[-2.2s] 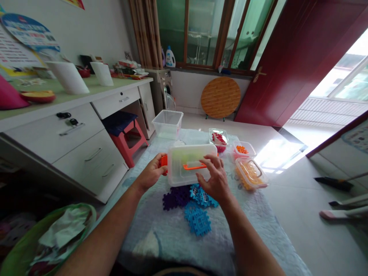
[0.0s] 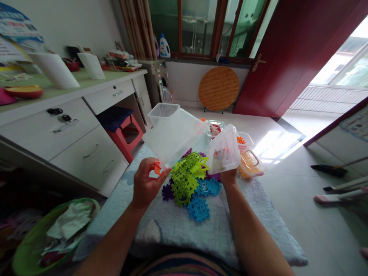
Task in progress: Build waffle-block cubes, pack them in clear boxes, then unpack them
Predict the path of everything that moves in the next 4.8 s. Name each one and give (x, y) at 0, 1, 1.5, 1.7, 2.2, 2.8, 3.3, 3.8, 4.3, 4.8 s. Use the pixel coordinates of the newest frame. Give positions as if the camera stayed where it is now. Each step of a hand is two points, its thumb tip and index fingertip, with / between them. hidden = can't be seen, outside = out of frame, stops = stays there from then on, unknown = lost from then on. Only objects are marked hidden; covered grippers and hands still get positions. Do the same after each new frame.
clear box with orange latches: (174, 138) (183, 156) (183, 155) (185, 154) (184, 152) (186, 139) (190, 123) stops
clear lid with orange handle: (224, 151) (186, 149) (184, 149) (185, 149) (184, 148) (186, 132) (191, 114) stops
left hand: (168, 169)/(159, 167) (162, 147)/(167, 151) (169, 153)/(169, 151) (168, 153)/(169, 151) (165, 151)/(164, 147) (168, 138)/(166, 137) (188, 124)/(180, 126) (189, 123)/(184, 125) (195, 125)/(194, 128) (211, 131)/(209, 133)
right hand: (223, 152)/(222, 152) (197, 142)/(189, 144) (205, 146)/(197, 133) (214, 142)/(212, 135) (208, 147)/(206, 136) (220, 146)/(221, 138) (213, 160)/(212, 156) stops

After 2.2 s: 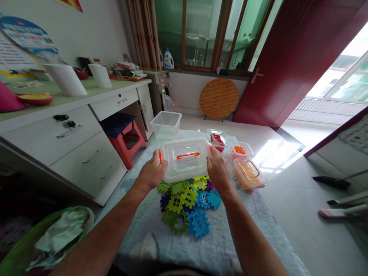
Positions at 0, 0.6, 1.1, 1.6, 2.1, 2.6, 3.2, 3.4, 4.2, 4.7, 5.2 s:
clear box with orange latches: (186, 163) (188, 150) (191, 133) (190, 131) stops
clear lid with orange handle: (186, 159) (188, 144) (192, 125) stops
clear hinged clamshell box: (217, 140) (217, 140) (217, 140) (217, 140) (217, 140) (218, 141) (208, 158) (203, 162) (204, 161) (201, 157) (201, 162)
bunch of red waffle blocks: (217, 143) (217, 143) (217, 143) (217, 143) (217, 143) (218, 144) (209, 161) (202, 165) (197, 161) (206, 169) (206, 169)
left hand: (166, 159)/(165, 156) (170, 147)/(168, 146) (189, 133)/(181, 134) (190, 131)/(185, 133) (196, 134)/(195, 136) (211, 140)/(210, 142) (190, 155)/(191, 150) (189, 161)/(188, 155) (187, 168)/(184, 154) (182, 178)/(185, 165) (176, 169)/(169, 157)
right hand: (209, 157)/(207, 146) (221, 156)/(222, 148) (214, 170)/(213, 166) (213, 171)/(212, 168) (213, 172)/(212, 169) (213, 172)/(212, 169) (215, 168)/(218, 160) (211, 169)/(216, 163) (218, 174)/(218, 164) (218, 173)/(219, 165) (218, 170)/(220, 165)

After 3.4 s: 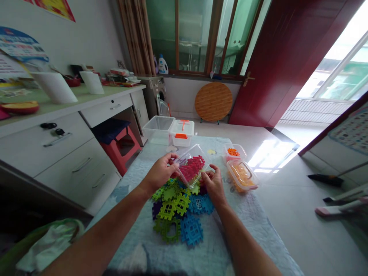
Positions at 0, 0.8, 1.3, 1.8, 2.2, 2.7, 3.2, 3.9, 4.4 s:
clear hinged clamshell box: (191, 166) (192, 164) (190, 162) (189, 166) (201, 169) (201, 169) (213, 142) (203, 139) (202, 138)
bunch of red waffle blocks: (191, 169) (186, 165) (197, 174) stops
left hand: (180, 165)/(180, 159) (178, 172)/(175, 159) (172, 184)/(175, 170) (165, 174)/(159, 162) (187, 187)/(181, 175) (191, 182)/(183, 174) (201, 141)/(199, 142) (199, 135)/(198, 138) (205, 141)/(202, 142)
right hand: (203, 172)/(209, 166) (210, 177)/(210, 167) (211, 176)/(212, 168) (211, 172)/(212, 167) (212, 170)/(215, 174) (213, 169)/(213, 168) (224, 167)/(218, 167) (217, 169)/(215, 168) (218, 169)/(217, 168)

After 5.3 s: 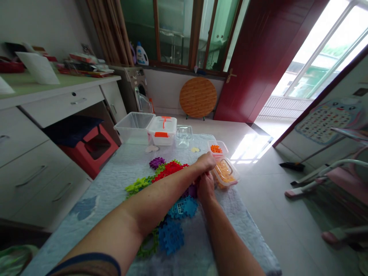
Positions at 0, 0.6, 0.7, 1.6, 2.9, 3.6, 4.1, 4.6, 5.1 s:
clear box with pink latches: (224, 175) (208, 168) (204, 165) (189, 167) (176, 173) (150, 186) (144, 187) (111, 180) (153, 185)
clear lid with pale pink handle: (225, 170) (211, 165) (206, 161) (190, 162) (176, 169) (166, 184) (180, 181) (181, 178) (186, 175)
bunch of yellow waffle blocks: (223, 176) (209, 168) (204, 164) (189, 167) (175, 174) (143, 189) (150, 194) (138, 193) (138, 193)
left hand: (217, 166)/(214, 160) (202, 158)/(197, 158) (198, 155)/(192, 155) (184, 155)/(174, 163) (160, 162)/(164, 151) (159, 199)/(157, 165) (154, 194)/(152, 166) (125, 186)/(120, 154) (145, 201)/(135, 160)
right hand: (198, 169)/(200, 172) (189, 175)/(191, 171) (188, 175)/(189, 172) (202, 164)/(200, 168) (196, 167)/(193, 173) (177, 182)/(177, 180) (182, 175)/(184, 178) (186, 173)/(184, 174) (193, 169)/(190, 168)

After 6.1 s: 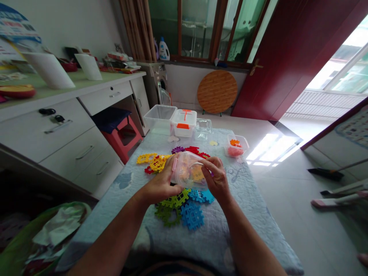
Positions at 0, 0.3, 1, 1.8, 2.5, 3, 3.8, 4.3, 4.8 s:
clear box with pink latches: (189, 172) (188, 172) (186, 166) (183, 167) (182, 170) (182, 169) (186, 168) stops
clear lid with pale pink handle: (192, 169) (191, 170) (186, 162) (184, 164) (183, 167) (182, 166) (187, 166) stops
left hand: (183, 187)/(185, 155) (185, 187)/(181, 152) (175, 168)/(174, 149) (174, 163)/(170, 149) (172, 163)/(170, 151) (171, 163)/(167, 149) (178, 165)/(174, 149) (176, 163)/(171, 147) (176, 167)/(172, 150)
right hand: (204, 168)/(197, 162) (203, 168)/(196, 161) (206, 166)/(200, 158) (207, 167)/(204, 155) (201, 170)/(202, 161) (205, 167)/(202, 160) (202, 170)/(202, 154) (202, 170)/(203, 152) (203, 173)/(196, 152)

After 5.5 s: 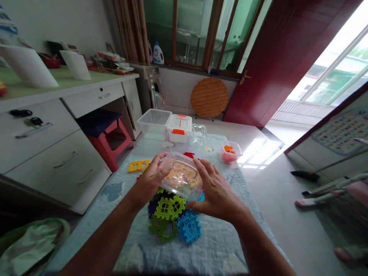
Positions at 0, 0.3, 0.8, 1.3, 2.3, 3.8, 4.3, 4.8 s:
clear box with pink latches: (181, 177) (188, 175) (217, 140) (218, 128) (215, 136) (212, 135) stops
clear lid with pale pink handle: (181, 175) (189, 173) (218, 137) (219, 124) (216, 133) (212, 133) stops
small pinkish clear tub: (230, 153) (230, 153) (230, 153) (230, 153) (230, 153) (200, 159) (189, 157) (200, 152)
bunch of orange waffle blocks: (229, 152) (229, 152) (229, 152) (229, 152) (229, 152) (199, 158) (184, 167) (183, 168)
left hand: (172, 164)/(170, 152) (183, 160)/(186, 155) (153, 156)/(152, 158) (153, 156)/(153, 156) (159, 157)/(159, 157) (158, 161)/(160, 160) stops
right hand: (188, 208)/(192, 158) (193, 205)/(194, 159) (213, 148)/(226, 134) (214, 129)/(226, 123) (210, 137)/(221, 134) (214, 161)/(216, 164) (191, 168)/(203, 153) (197, 167)/(217, 152)

